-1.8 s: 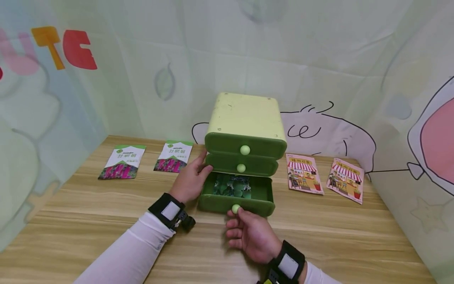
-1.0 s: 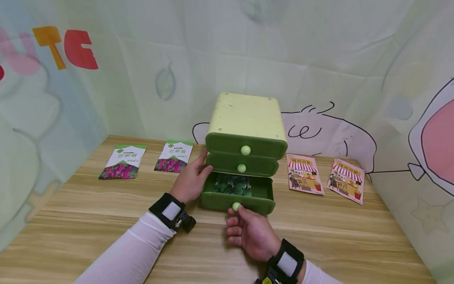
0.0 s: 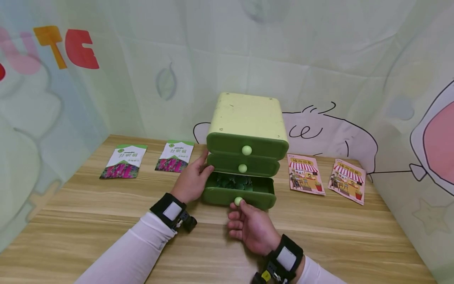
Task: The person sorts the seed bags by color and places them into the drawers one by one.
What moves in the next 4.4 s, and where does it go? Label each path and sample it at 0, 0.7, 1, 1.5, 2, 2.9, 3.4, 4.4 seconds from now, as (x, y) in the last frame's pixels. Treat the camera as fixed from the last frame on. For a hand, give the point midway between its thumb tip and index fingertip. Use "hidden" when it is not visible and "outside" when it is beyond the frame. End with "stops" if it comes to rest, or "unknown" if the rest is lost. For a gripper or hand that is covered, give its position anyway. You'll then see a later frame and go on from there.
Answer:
green drawer with round knob: (238, 193) (239, 191) (239, 190) (240, 189) (239, 189) (240, 186) (240, 185) (241, 183)
right hand: (226, 202) (227, 199) (227, 198) (227, 197) (227, 196) (227, 193) (228, 190) (228, 188)

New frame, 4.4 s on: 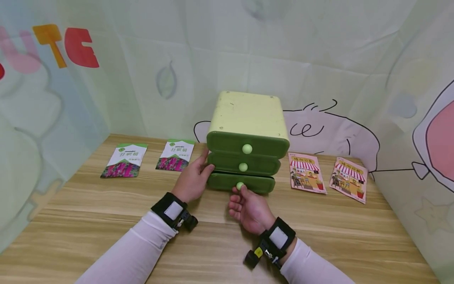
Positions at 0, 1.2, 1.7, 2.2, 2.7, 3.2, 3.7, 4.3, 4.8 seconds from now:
green drawer with round knob: (241, 181) (241, 181) (241, 180) (241, 180) (241, 181) (225, 180) stops
left hand: (203, 154) (203, 154) (203, 154) (204, 154) (203, 154) (203, 154) (203, 151) (205, 145) (205, 143)
right hand: (229, 187) (228, 184) (229, 184) (229, 183) (227, 185) (221, 191) (223, 185) (229, 176) (229, 173)

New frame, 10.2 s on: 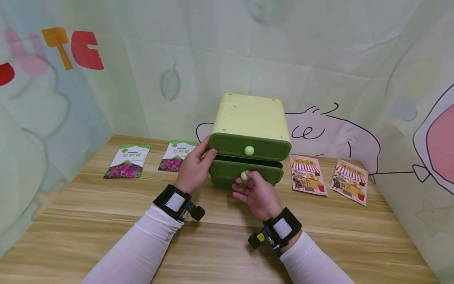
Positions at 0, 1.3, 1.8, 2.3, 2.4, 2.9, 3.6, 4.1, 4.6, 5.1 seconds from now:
green drawer with round knob: (245, 170) (246, 172) (246, 173) (246, 174) (245, 174) (245, 175) (245, 177) (245, 179) stops
right hand: (234, 175) (234, 179) (233, 181) (233, 183) (233, 183) (234, 185) (234, 190) (233, 193) (233, 195) (232, 198)

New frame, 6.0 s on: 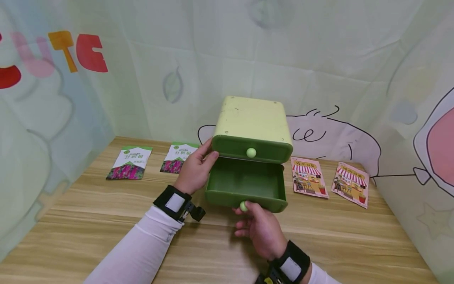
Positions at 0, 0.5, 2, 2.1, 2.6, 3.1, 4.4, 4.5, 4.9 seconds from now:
left hand: (209, 144) (209, 144) (208, 144) (208, 144) (205, 146) (174, 153) (123, 164) (124, 165) (127, 168)
right hand: (233, 204) (233, 207) (233, 218) stops

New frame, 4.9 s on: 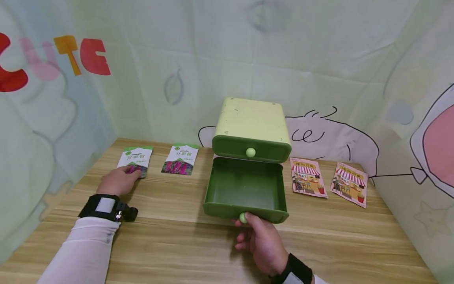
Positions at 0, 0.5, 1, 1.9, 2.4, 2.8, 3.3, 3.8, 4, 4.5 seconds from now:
white and green seed bag with purple flowers: (133, 163) (138, 166) (139, 172) (137, 172) (136, 172) (135, 167) (148, 159) (165, 160) (171, 162) (180, 167)
left hand: (129, 169) (128, 173) (129, 182) (127, 176) (122, 170) (121, 165) (126, 155) (141, 152) (147, 153) (155, 158)

